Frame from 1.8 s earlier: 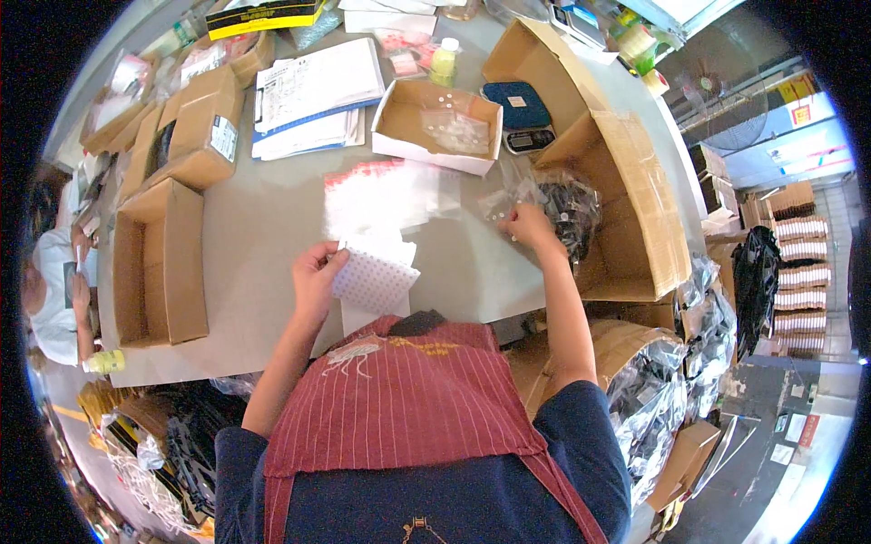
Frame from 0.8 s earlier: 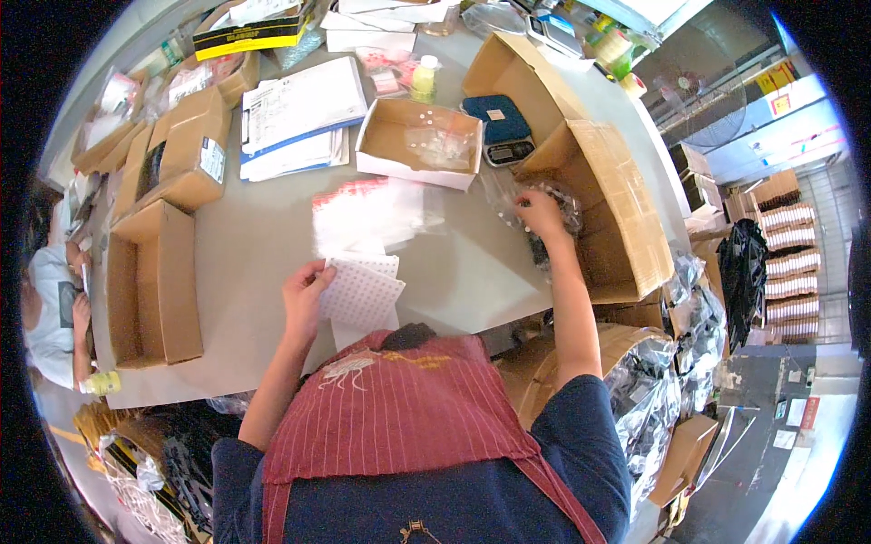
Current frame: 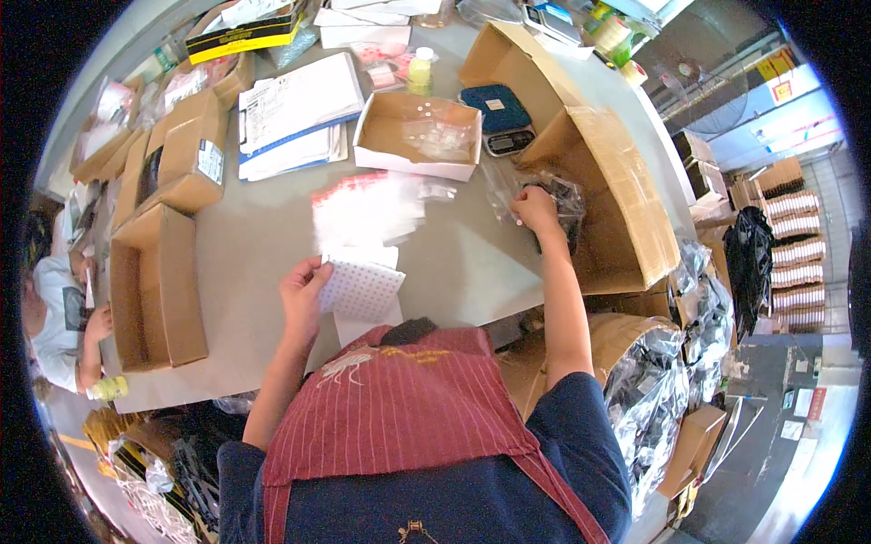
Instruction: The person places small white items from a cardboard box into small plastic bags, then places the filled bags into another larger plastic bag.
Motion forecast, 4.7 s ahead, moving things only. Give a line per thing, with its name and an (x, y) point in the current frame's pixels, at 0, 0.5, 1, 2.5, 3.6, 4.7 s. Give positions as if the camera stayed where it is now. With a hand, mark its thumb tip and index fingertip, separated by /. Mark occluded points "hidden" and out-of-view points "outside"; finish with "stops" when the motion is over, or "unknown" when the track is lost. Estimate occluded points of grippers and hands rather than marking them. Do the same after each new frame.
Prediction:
small clear bag with white dot: (508, 207) (482, 246) (488, 244) (452, 139) (436, 142) hidden
left hand: (329, 269)/(330, 263) (326, 273)/(327, 267) (324, 272)/(326, 267) (333, 274)/(333, 266) (335, 271)/(337, 266) (356, 296)/(374, 283)
right hand: (513, 205)/(520, 207) (477, 273)/(479, 269) (487, 251)/(488, 245) (467, 146)/(466, 144) (413, 283)/(407, 268) (393, 275)/(379, 247)

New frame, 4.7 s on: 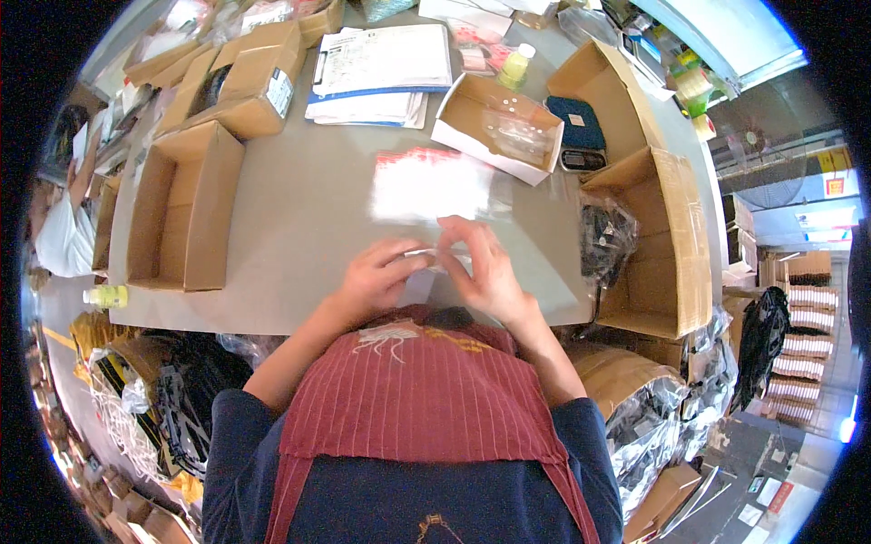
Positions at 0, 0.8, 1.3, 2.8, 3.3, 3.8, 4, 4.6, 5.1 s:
small clear bags with white dots: hidden hidden hidden (505, 201) (517, 218) (512, 215) (510, 215) (523, 223) (522, 220)
left hand: (402, 267)/(427, 259) (405, 265)/(428, 260) (401, 253)/(413, 245) (387, 256)/(393, 242) stops
right hand: (450, 256)/(447, 225) (451, 254)/(443, 222) (504, 206)/(507, 179) (529, 223)/(522, 191) (541, 220)/(547, 203) (534, 220)/(534, 203) (533, 223)/(530, 206) (539, 232)/(541, 232) (535, 236)/(548, 228)

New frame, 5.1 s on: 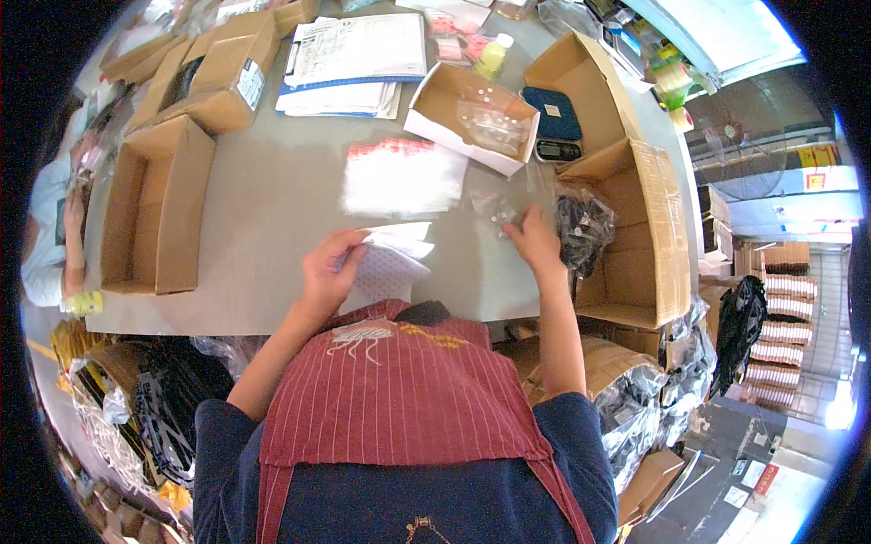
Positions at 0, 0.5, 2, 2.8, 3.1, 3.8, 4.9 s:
bunch of white sticker sheets: (391, 254) (396, 256) (381, 249) (369, 247) stops
small clear bags with white dots: (498, 211) (524, 142) (497, 130) hidden hidden hidden hidden
small empty clear plastic bags: hidden hidden (501, 198) (475, 228) stops
left hand: (363, 248)/(366, 237) (363, 247)/(369, 235) (345, 241)/(345, 230) (328, 236)/(328, 225) stops
right hand: (512, 227)/(524, 219) (537, 153)/(536, 158) (521, 204)/(530, 220) (475, 250)/(472, 235) (509, 194)/(519, 185) (516, 202)/(522, 200) (486, 166)/(494, 157)

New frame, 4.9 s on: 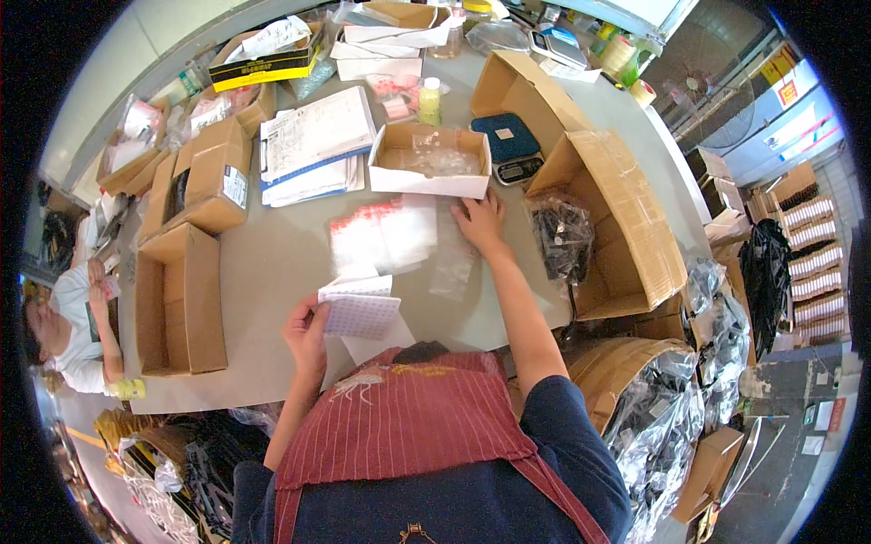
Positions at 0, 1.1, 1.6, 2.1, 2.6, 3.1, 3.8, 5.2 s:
bunch of white sticker sheets: (359, 310) (370, 314) (372, 312) (386, 304) (393, 310) (396, 308) (381, 307) (340, 275)
small white cardboard box: (430, 160) (434, 183) stops
clear zip bag with red strip: hidden hidden hidden (513, 284) (503, 273) (496, 278) stops
left hand: (325, 308)/(323, 298) (336, 311)/(335, 302) (337, 310)/(336, 301) (354, 303)/(353, 293) (365, 304)/(364, 296) (371, 303)/(373, 292) (358, 288)/(356, 275) (278, 264)/(310, 269)
right hand: (456, 207)/(462, 196) (464, 277)/(469, 276) (486, 281)/(488, 270) (512, 304)/(515, 294) (493, 287)/(502, 261) (456, 294)/(459, 280) (407, 299)/(406, 282) (399, 287)/(369, 275)

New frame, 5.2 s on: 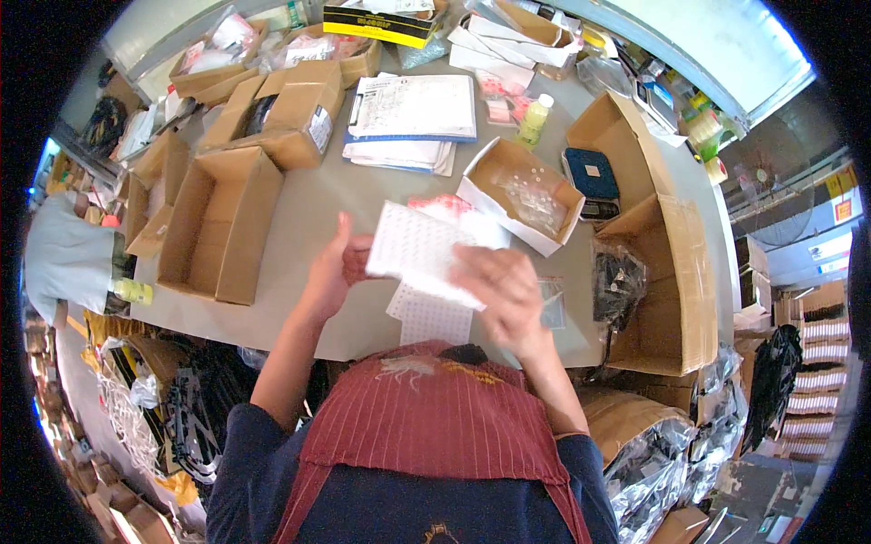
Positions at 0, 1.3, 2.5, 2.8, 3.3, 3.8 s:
bunch of white sticker sheets: (425, 253) (451, 268) (446, 287) (439, 297) (434, 298) (425, 286)
left hand: (359, 219)/(387, 235) (439, 280)/(424, 244) (438, 276)/(430, 258) (421, 270)/(404, 271) (423, 266)/(427, 262) (413, 261)/(417, 258)
right hand: (482, 285)/(462, 264) (455, 284)/(482, 235) (456, 289)/(457, 270) (470, 278)/(470, 269) (472, 277)/(474, 275) (447, 291)/(444, 278)

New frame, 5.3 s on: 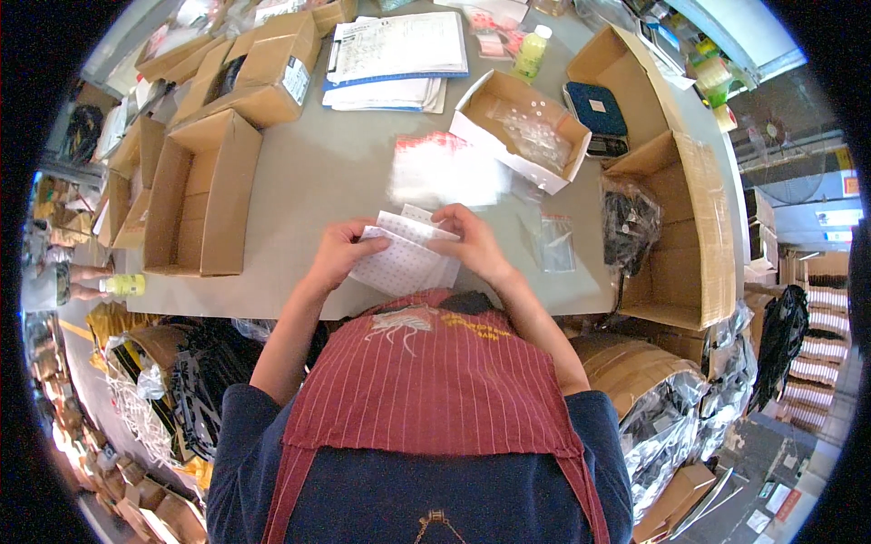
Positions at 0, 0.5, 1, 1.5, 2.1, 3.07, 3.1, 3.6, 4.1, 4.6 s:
bunch of white sticker sheets: (404, 254) (407, 256) (407, 260) (402, 255) (393, 265) (413, 239) (413, 239) (424, 226) (422, 221) (424, 229)
single white sticker sheet: (421, 216) (421, 216) (421, 216) (421, 216) (427, 239) (421, 226) (421, 225) (429, 218) (426, 204) (426, 204)
left hand: (386, 242)/(389, 233) (390, 241)/(393, 231) (391, 249)/(400, 237) (366, 244)/(371, 235) (380, 252)/(385, 244) (390, 236)/(394, 224) unknown
right hand: (433, 245)/(435, 221) (442, 245)/(438, 231) (442, 249)/(438, 245) (446, 231)/(448, 224) (437, 243)/(443, 223) (437, 222)/(437, 188) (437, 221)/(437, 185) (437, 213)/(433, 180) (447, 209)/(451, 200) (456, 220)/(461, 219)

